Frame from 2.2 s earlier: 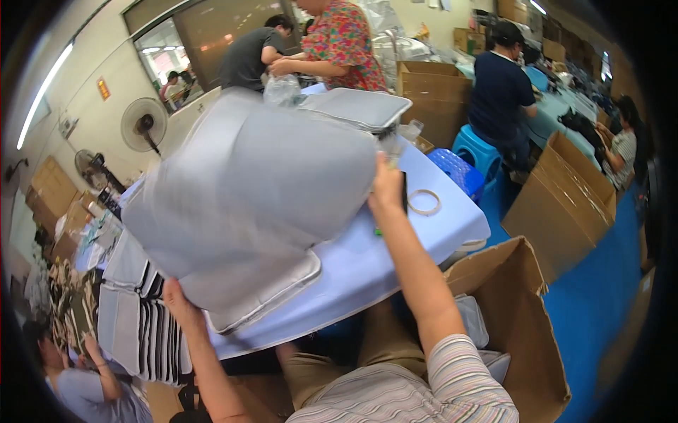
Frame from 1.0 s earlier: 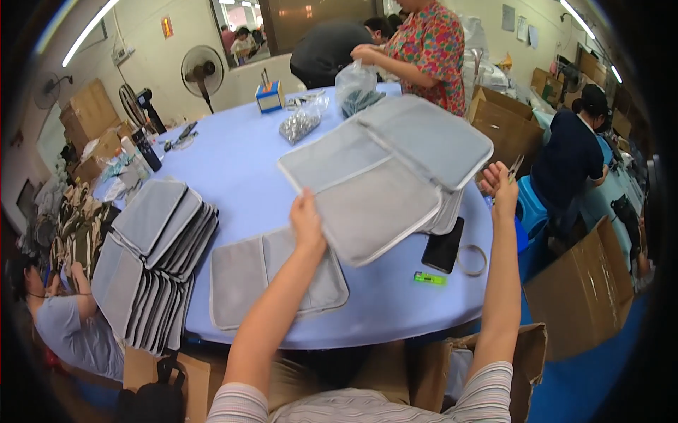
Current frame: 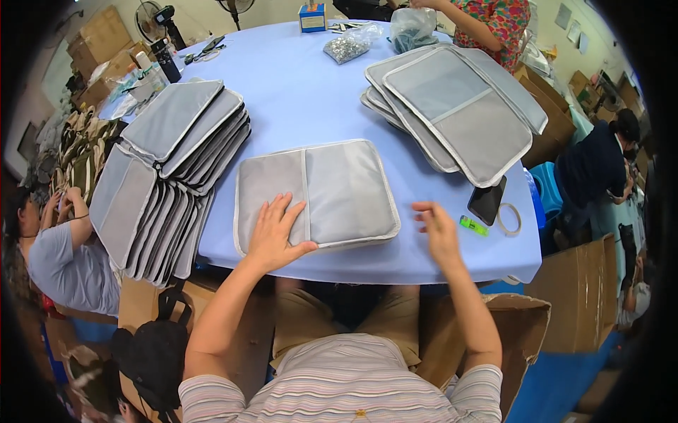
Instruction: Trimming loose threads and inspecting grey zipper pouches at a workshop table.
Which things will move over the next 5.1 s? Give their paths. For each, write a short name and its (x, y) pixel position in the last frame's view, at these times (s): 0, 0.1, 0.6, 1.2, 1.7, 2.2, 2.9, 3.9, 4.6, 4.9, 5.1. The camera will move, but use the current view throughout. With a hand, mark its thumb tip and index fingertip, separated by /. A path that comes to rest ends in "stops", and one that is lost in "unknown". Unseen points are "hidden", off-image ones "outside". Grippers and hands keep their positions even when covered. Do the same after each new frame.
grey zipper pouch: (316, 197) (317, 196) (323, 194) (315, 192) (282, 148) (349, 183) (345, 182) (346, 180) (342, 180) (339, 182) (334, 189)
blue thread snips: (428, 208) (406, 218) (426, 215) (434, 218) (454, 226) (455, 222) (441, 240) (395, 242) (411, 238) (411, 236) (406, 225)
left hand: (315, 245)/(301, 204) (318, 249)/(302, 202) (320, 257)/(304, 202) (340, 246)/(350, 234) (241, 195)/(240, 198) (306, 241)/(304, 235) (384, 221)/(383, 220) (355, 205)/(357, 205) (359, 234)/(360, 226) (377, 215)/(373, 212) (381, 212)/(377, 207)
right hand: (424, 210)/(416, 207) (400, 221)/(396, 212) (414, 214)/(402, 214) (424, 215)/(411, 214) (444, 220)/(428, 216) (444, 217)/(431, 214) (439, 245)/(438, 240) (396, 252)/(407, 244) (407, 248)/(420, 240) (405, 242)/(421, 234) (400, 232)/(420, 223)

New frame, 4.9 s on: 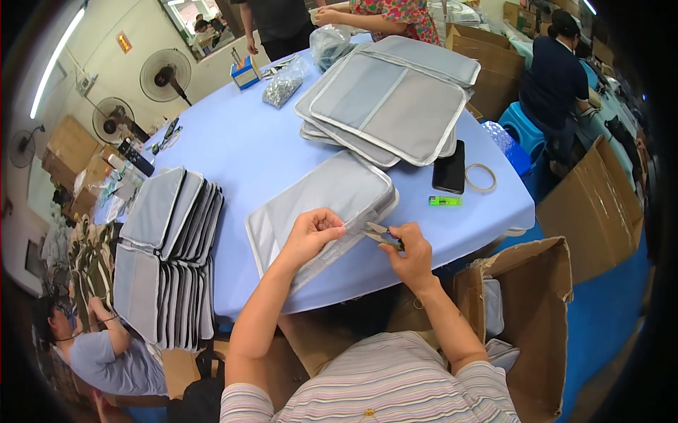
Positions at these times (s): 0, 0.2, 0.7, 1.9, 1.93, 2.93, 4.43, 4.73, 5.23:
grey zipper pouch: (320, 211) (321, 220) (326, 220) (320, 231) (319, 231) (317, 235) (317, 235) (313, 240) (309, 242)
blue thread snips: (385, 236) (374, 228) (379, 224) (394, 239) (394, 240) (391, 246) (388, 244) (392, 245) (381, 251)
left hand: (345, 229)/(341, 229) (345, 226)/(340, 223) (348, 227)/(344, 224) (365, 245)/(366, 242) (365, 246)/(366, 242) (365, 253)/(368, 247) (365, 252)/(367, 250) (358, 259)/(362, 255) (354, 262)/(349, 263)
right hand: (382, 243)/(392, 230) (372, 236)/(384, 221) (378, 231)/(389, 221) (396, 246)/(406, 238) (396, 247)/(406, 239) (393, 255)/(402, 245) (390, 251)/(399, 244) (392, 252)/(400, 243) (387, 258)/(393, 246)

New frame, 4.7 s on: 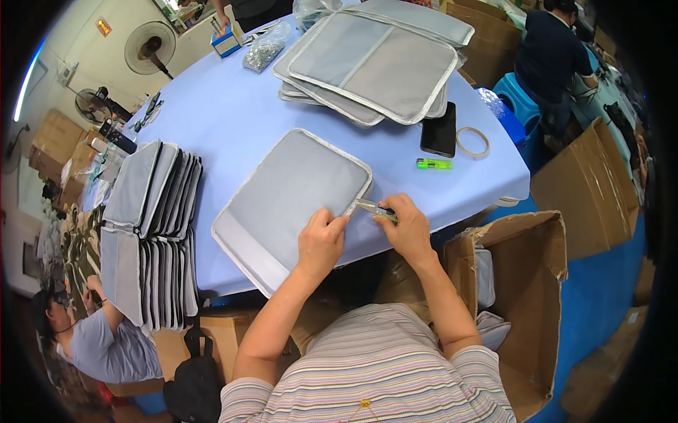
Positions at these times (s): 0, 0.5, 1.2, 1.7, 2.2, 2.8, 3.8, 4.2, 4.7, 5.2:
grey zipper pouch: (292, 206) (288, 208) (255, 184) (293, 180) (292, 187) (295, 187) (294, 194) (284, 195) stops
blue thread snips: (377, 210) (366, 216) (406, 188) (395, 197) (344, 222) (324, 226) (327, 228) (327, 228) (338, 231) (340, 235)
left hand: (341, 225)/(345, 220) (337, 228)/(331, 229) (286, 236)/(289, 237) (326, 240)/(314, 232) (293, 246)/(287, 245) (283, 247)/(276, 245) (292, 247)/(285, 249) (296, 247)/(291, 248) (307, 248)/(302, 249) (310, 256)/(314, 244)
right hand: (378, 217)/(386, 208) (373, 224)/(379, 211) (393, 199)/(406, 182) (385, 205)/(394, 191) (345, 230)/(348, 212) (330, 232)/(332, 217) (329, 234)/(334, 222) (331, 236)/(337, 223) (341, 237)/(347, 227) (344, 245)/(350, 232)

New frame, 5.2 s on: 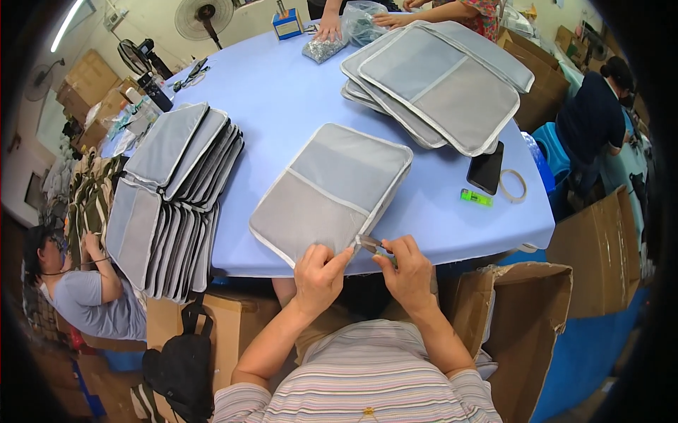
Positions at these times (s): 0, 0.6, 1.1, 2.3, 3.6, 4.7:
blue thread snips: (376, 246) (380, 252) (377, 253) (375, 247) (411, 227) (421, 222)
green lighter: (477, 198) (477, 198) (477, 198) (477, 198) (477, 198) (380, 249)
left hand: (342, 260)/(350, 249) (341, 266)/(351, 254) (342, 267)/(353, 256) (333, 269)/(344, 257) (311, 239)/(313, 233) (338, 247)/(338, 240)
right hand: (378, 257)/(387, 245) (382, 261)/(390, 251) (379, 261)/(388, 253) (378, 254)/(386, 243) (413, 232)/(415, 212) (389, 230)/(371, 254)

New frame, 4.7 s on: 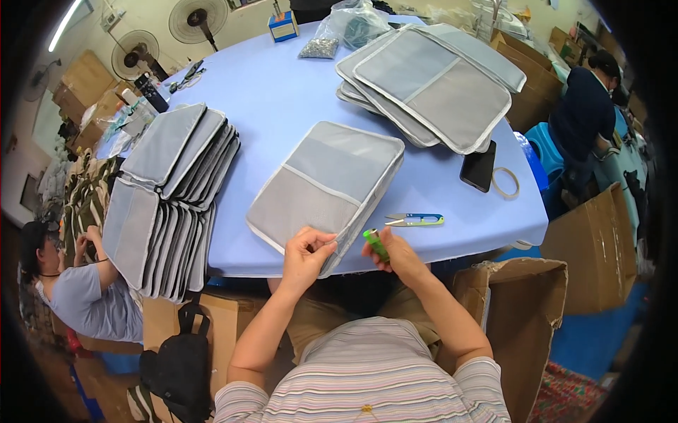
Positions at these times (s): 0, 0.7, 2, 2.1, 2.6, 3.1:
green lighter: (376, 245) (373, 272) (364, 273) (363, 273) (366, 271) (368, 270)
left hand: (334, 245)/(334, 237) (332, 264)/(334, 255) unknown
right hand: (385, 227)/(367, 251) (373, 261)/(363, 267) (367, 251)/(360, 278) (367, 250)/(359, 277) (368, 250)/(362, 277) (371, 247)/(365, 275)

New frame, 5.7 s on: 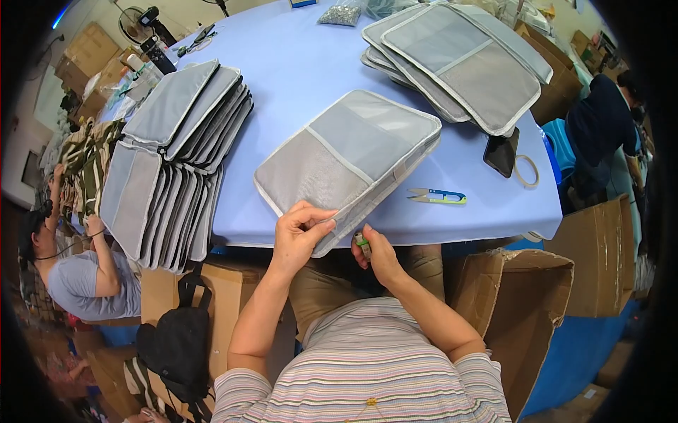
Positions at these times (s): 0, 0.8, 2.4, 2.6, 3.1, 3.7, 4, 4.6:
grey zipper pouch: hidden (342, 160) (332, 155) (318, 157) stops
blue thread snips: (439, 197) (439, 197) (426, 197) (428, 201) (368, 216) (334, 205) (331, 206) (338, 207)
green lighter: (363, 245) (365, 245) (495, 188) stops
right hand: (366, 223)/(354, 252) (365, 217)/(356, 252) (432, 207)/(436, 188) (434, 213)/(438, 194) (370, 223)/(375, 206) (346, 210)/(343, 197) (343, 209)/(340, 197) (348, 212)/(346, 201)

